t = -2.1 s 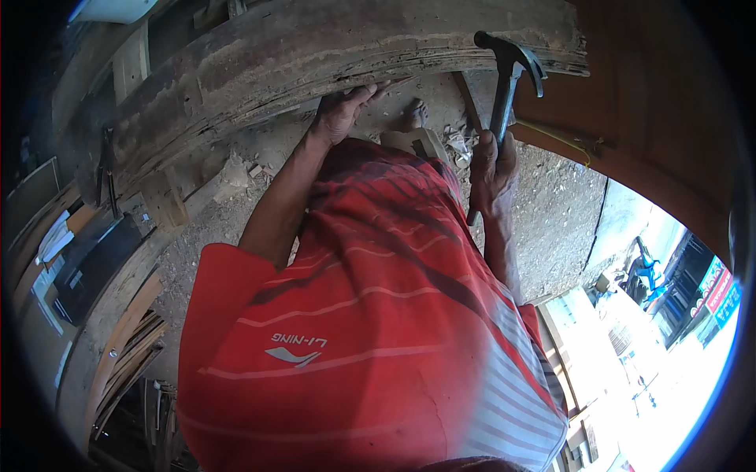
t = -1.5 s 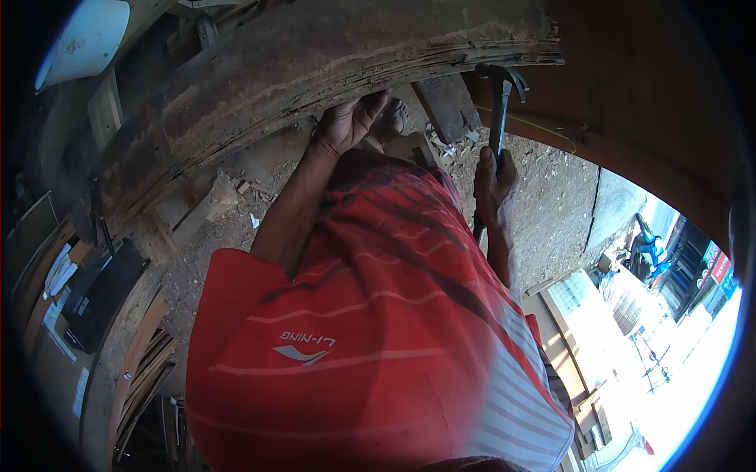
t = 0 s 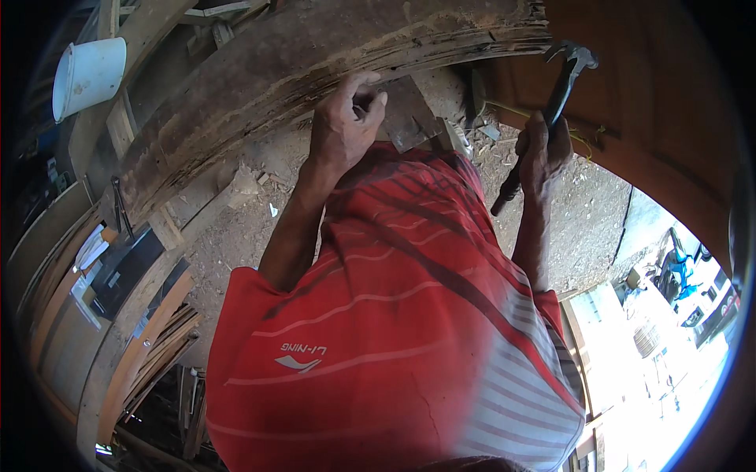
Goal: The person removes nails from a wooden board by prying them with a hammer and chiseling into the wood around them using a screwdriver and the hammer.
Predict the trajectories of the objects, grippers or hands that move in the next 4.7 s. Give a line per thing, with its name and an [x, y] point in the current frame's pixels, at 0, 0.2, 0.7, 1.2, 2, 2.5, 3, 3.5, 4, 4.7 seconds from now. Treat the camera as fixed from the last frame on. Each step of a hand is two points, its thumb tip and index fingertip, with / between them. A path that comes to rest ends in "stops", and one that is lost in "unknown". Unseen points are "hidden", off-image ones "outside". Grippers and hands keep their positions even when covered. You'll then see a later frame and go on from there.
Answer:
claw hammer: [554, 109] [542, 128] [525, 117] [616, 42] [477, 14] [508, 21] [486, 26] [505, 39] [525, 48] [508, 16]
left hand: [383, 105]/[378, 75] [365, 101]/[358, 64] [374, 94]/[360, 59] [420, 77]/[414, 39] [422, 76]/[416, 42] [425, 74]/[420, 39] [419, 77]/[411, 42] [419, 72]/[409, 38] [421, 76]/[412, 43] [418, 79]/[413, 42]
right hand: [539, 114]/[531, 123] [531, 129]/[518, 123] [539, 121]/[525, 91] [586, 49]/[587, 43] outside outside outside outside outside outside

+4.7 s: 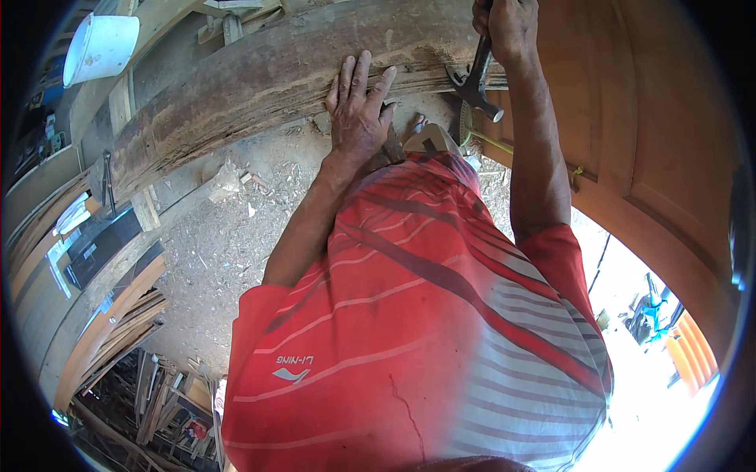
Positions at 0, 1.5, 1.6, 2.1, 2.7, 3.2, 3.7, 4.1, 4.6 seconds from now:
claw hammer: [483, 53] [599, 219] [609, 216] [613, 194] [554, 197] [523, 194] [505, 133] [526, 140] [550, 147]
left hand: [394, 106]/[393, 70] [482, 139]/[471, 132] [469, 108]/[464, 114] [427, 78]/[425, 72] [406, 72]/[412, 71] [395, 76]/[395, 70] [338, 47]/[313, 12] [338, 48]/[318, 18] [330, 50]/[316, 24]
right hand: outside [670, 391]/[711, 261] [682, 366]/[709, 247] [704, 293]/[702, 201] [541, 187]/[545, 179] [539, 198]/[527, 183] [485, 163]/[489, 163] [502, 174]/[495, 169] [524, 170]/[512, 174]

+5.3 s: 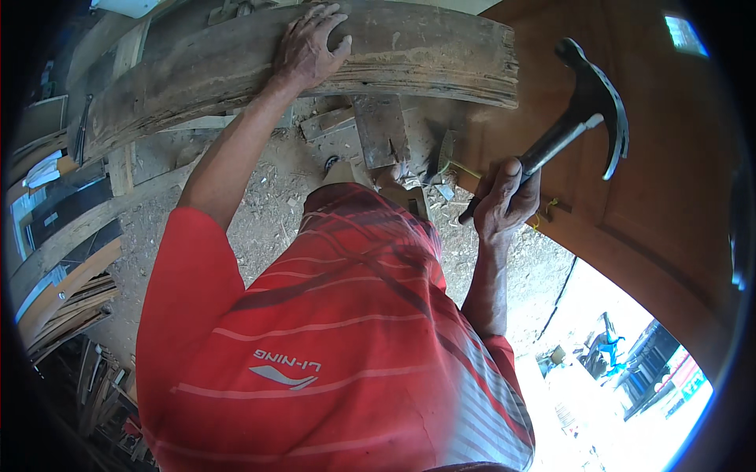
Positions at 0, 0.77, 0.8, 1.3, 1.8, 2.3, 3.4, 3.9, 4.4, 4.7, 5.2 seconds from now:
claw hammer: [547, 147] [480, 134] [488, 140] [478, 146] [445, 143] [406, 124] [204, 135] [182, 112] [169, 101] [197, 129] [196, 129]
left hand: [347, 38]/[344, 12] [340, 37]/[340, 17] [340, 38]/[339, 19] [342, 32]/[338, 19] [291, 124]/[289, 113] [203, 159]/[198, 154] [171, 110]/[192, 101] [177, 107]/[197, 96] [178, 110]/[194, 100] [176, 108]/[197, 98] [178, 104]/[201, 94]
right hand: [511, 159]/[500, 166] [456, 151]/[460, 166] [460, 152]/[464, 166] [458, 158]/[456, 173] [433, 158]/[434, 175] [393, 142]/[402, 151] [198, 157]/[222, 160] [173, 144]/[197, 122] [160, 134]/[185, 125] [189, 148]/[209, 142] [187, 144]/[208, 143]

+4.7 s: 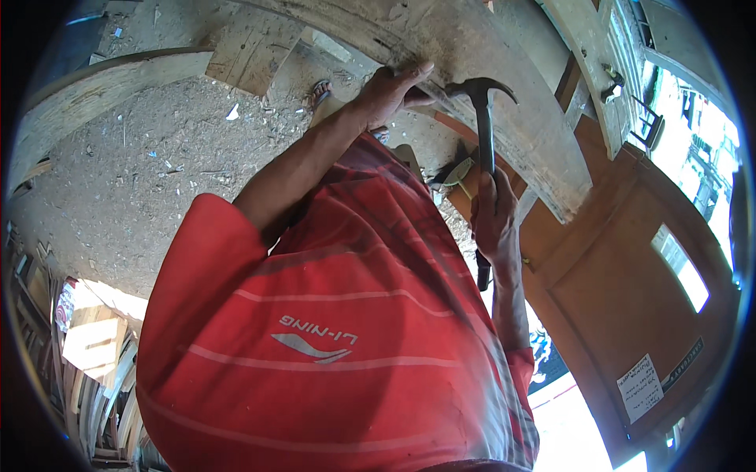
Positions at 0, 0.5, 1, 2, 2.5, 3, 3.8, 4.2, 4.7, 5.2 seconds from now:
claw hammer: [487, 159] [487, 160] [475, 164] [473, 164] [470, 161] [468, 151] [451, 136] [358, 81] [342, 74] [355, 79]
left hand: [427, 66]/[435, 68] [428, 62]/[436, 65] [430, 74]/[441, 86] [337, 54]/[344, 50] [274, 57]/[273, 41] [280, 50]/[282, 43] [277, 48]/[279, 38] [249, 9]/outside stops
right hand: [485, 182]/[480, 174] [488, 178]/[482, 176] [469, 190]/[468, 183] [469, 184]/[466, 195] [467, 180]/[466, 190] [458, 166]/[456, 184] [429, 157]/[429, 167] [366, 100]/[361, 116] [338, 87]/[357, 113] [350, 49]/[354, 94]

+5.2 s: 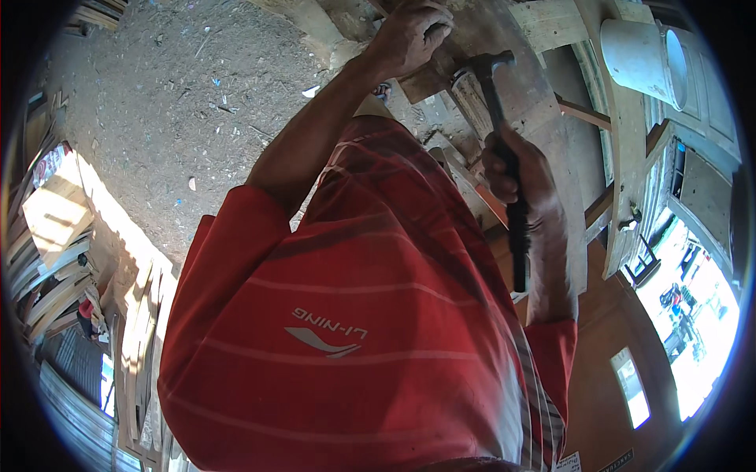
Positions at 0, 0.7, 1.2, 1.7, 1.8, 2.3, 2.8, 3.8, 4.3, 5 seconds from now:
claw hammer: [502, 142] [527, 178] [524, 210] [504, 192] [499, 192] [505, 181] [507, 182] [486, 167] [492, 175] [530, 233]
left hand: [450, 32]/[455, 21] [384, 19]/[364, 17] [387, 8]/[370, 10] [403, 25]/[380, 27] [403, 23]/[381, 27] [402, 15]/[405, 9] [400, 14]/[406, 17] [401, 13]/[409, 13] [397, 15]/[398, 28] [395, 16]/[395, 31]
right hand: [510, 121]/[495, 150] [501, 197]/[503, 206] [497, 217]/[501, 221] [491, 198]/[493, 202] [486, 199]/[487, 204] [492, 188]/[493, 190] [487, 182]/[496, 175] [477, 174]/[487, 173] [473, 182]/[479, 184] [500, 203]/[500, 197]

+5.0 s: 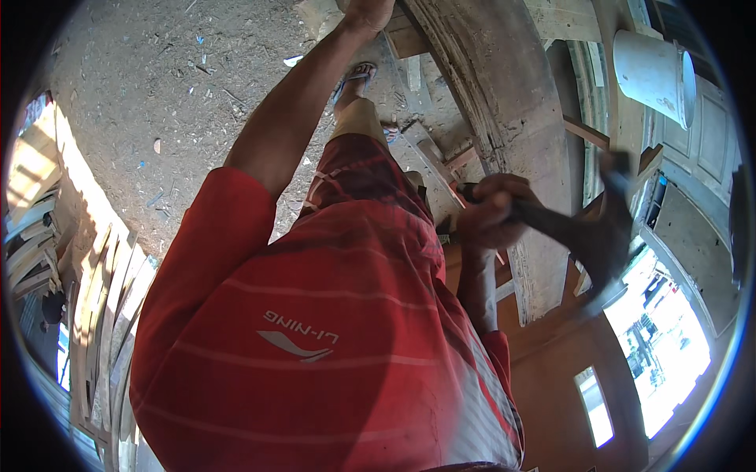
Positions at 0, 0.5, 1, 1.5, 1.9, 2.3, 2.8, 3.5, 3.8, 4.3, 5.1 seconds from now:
claw hammer: [537, 218] [523, 197] [499, 180] [507, 186] [514, 181] [532, 171] [534, 165] [534, 165] [534, 165] [534, 165] [507, 165]
screwdriver with black and green handle: [619, 230] [619, 230] [619, 230] [619, 230] [619, 230] [619, 230] [619, 230] [619, 230] [614, 225] [654, 194] [487, 1]
left hand: outside outside [431, 58]/[446, 55] [436, 50]/[438, 56] [422, 75]/[419, 88] outside outside outside outside outside [518, 30]/[515, 15]
right hand: [495, 184]/[493, 180] [485, 180]/[484, 182] [475, 189]/[477, 194] [487, 206]/[503, 183] [481, 204]/[502, 182] [507, 188]/[520, 172] [546, 185]/[557, 182] [601, 201]/[599, 214] [609, 218]/[608, 224] [600, 193]/[604, 191] [504, 187]/[514, 181]

